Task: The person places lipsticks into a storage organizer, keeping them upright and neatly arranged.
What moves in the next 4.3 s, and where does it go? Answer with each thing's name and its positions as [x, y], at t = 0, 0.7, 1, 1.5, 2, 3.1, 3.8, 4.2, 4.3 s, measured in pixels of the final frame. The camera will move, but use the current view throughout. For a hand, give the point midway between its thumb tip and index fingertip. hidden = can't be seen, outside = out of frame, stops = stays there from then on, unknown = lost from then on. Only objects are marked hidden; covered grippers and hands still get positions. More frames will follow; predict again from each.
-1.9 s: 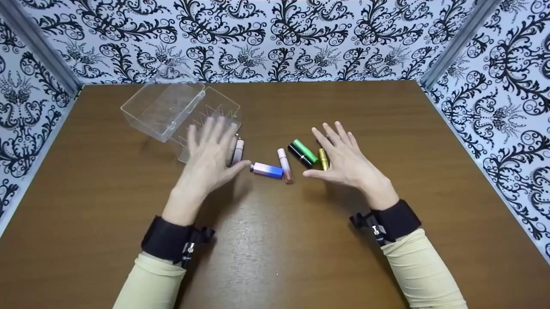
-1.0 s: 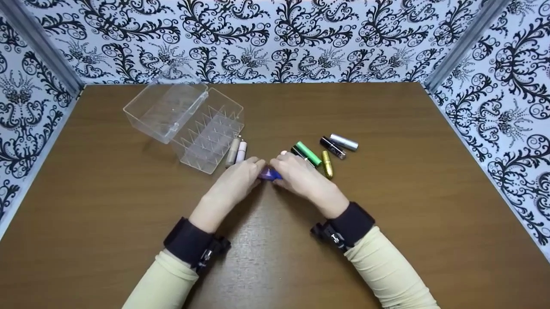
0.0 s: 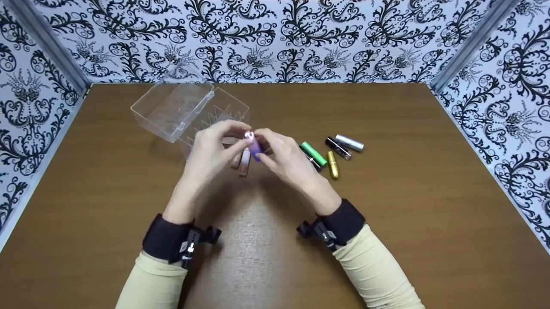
blue and pink gradient lipstick: [253, 147] [217, 136] [213, 136] [208, 145] [209, 152] stops
left hand: [252, 137] [220, 124] [216, 125] [210, 133] [210, 140] [210, 152] [219, 143] [240, 153] [242, 156]
right hand: [254, 148] [226, 133] [224, 135] [220, 143] [222, 152] [221, 159] [245, 138] [250, 146] [250, 149]

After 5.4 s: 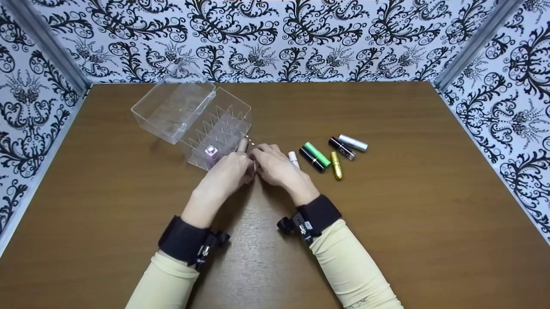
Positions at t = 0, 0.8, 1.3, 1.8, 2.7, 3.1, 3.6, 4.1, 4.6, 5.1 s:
pink lip gloss with pale cap: hidden [252, 165] [239, 141] [224, 130] [206, 137] [205, 140] [206, 144] [206, 145] [204, 147] [203, 148]
left hand: [250, 180] [249, 163] [236, 141] [228, 128] [211, 135] [206, 140] [206, 144] [204, 144] [204, 143] [238, 141]
right hand: [257, 165] [258, 162] [239, 139] [233, 131] [218, 149] [215, 156] [216, 161] [217, 163] [235, 144] [246, 148]

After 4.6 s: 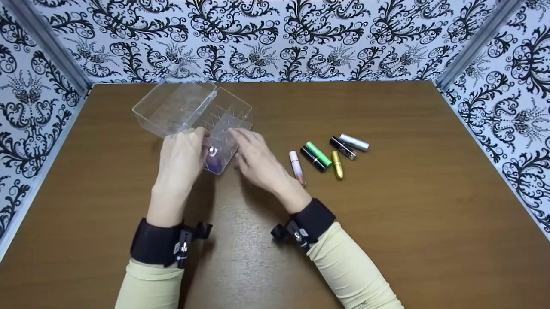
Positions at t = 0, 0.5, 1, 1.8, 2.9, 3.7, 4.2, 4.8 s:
beige lipstick tube: [242, 151] [242, 151] [247, 159] [251, 167] [237, 124] [221, 128] [219, 133] [220, 138]
left hand: [205, 143] [239, 141] [240, 156] [245, 167] [236, 123] [224, 126] [221, 131] [221, 138]
right hand: [236, 143] [247, 148] [249, 155] [261, 166] [241, 125] [234, 136] [232, 142] [231, 149]

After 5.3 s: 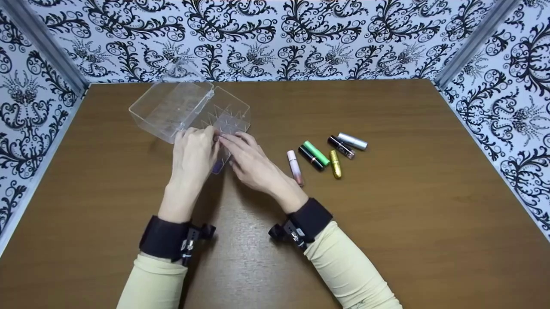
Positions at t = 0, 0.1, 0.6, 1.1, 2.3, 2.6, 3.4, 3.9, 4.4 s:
pale pink to red gradient lip gloss: [295, 167] [295, 167] [295, 167] [295, 167] [274, 162] [263, 137] [254, 122] [236, 124] [232, 124]
left hand: [219, 139] [219, 139] [221, 135] [265, 153] [264, 171] [258, 144] [250, 124] [241, 120] [240, 118]
right hand: [229, 152] [229, 151] [240, 141] [288, 146] [277, 162] [261, 138] [254, 121] [243, 126] [238, 128]

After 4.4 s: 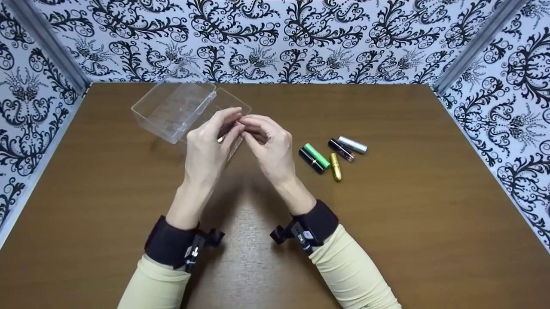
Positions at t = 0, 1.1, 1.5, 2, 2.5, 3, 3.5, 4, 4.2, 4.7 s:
pale pink to red gradient lip gloss: [238, 124] [218, 121] [217, 124] [215, 126] [213, 127] [212, 129] [211, 135] stops
left hand: [243, 119] [223, 113] [223, 118] [220, 120] [219, 122] [217, 124] [216, 132] [214, 132] [214, 129] [249, 137]
right hand: [241, 129] [227, 136] [226, 144] [226, 147] [225, 148] [224, 151] [223, 155] [227, 149] [234, 143] [269, 142]

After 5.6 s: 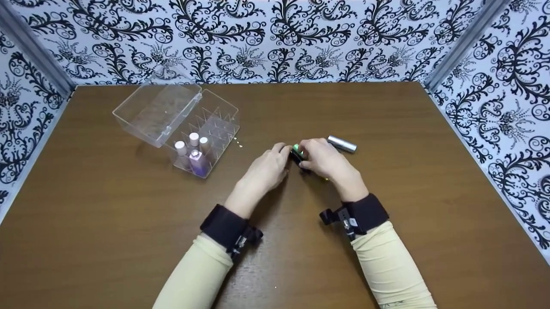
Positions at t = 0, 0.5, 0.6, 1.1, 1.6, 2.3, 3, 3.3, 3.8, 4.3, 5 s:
black lipstick with silver band: [298, 160] [288, 168] [288, 167] [276, 132] [255, 119] [219, 119] [210, 124] [211, 130] [213, 132] stops
left hand: [290, 161] [282, 166] [281, 166] [271, 134] [258, 118] [225, 112] [216, 118] [215, 123] [214, 128] [213, 133] [215, 136]
right hand: [303, 162] [296, 174] [295, 171] [280, 131] [271, 118] [227, 120] [224, 133] [224, 140] [226, 145] stops

